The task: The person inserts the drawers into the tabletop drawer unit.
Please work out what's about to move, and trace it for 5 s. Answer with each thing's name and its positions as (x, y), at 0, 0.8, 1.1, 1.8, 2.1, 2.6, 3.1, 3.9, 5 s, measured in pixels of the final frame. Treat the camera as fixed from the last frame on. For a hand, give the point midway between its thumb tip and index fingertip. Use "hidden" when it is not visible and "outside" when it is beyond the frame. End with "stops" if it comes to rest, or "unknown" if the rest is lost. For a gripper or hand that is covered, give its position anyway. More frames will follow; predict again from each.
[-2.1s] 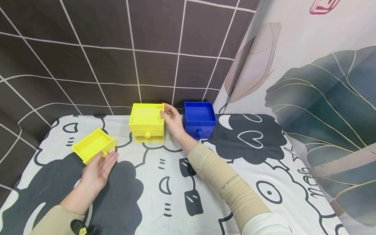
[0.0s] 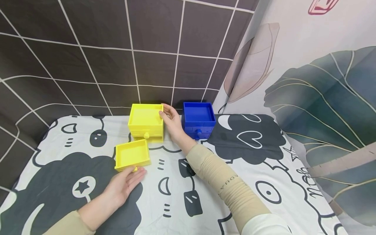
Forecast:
yellow plastic drawer: (133, 155) (146, 150) (147, 149) (145, 148) (145, 147) (146, 145) (147, 142) stops
left hand: (140, 166) (151, 164) (151, 162) (150, 159) (150, 157) (151, 154) (151, 148) (152, 140) (139, 143)

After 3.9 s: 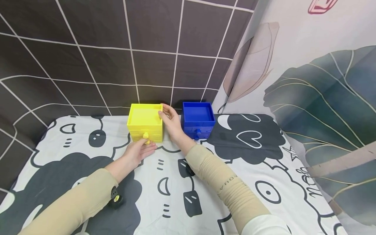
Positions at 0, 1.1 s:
left hand: (152, 140) (138, 143)

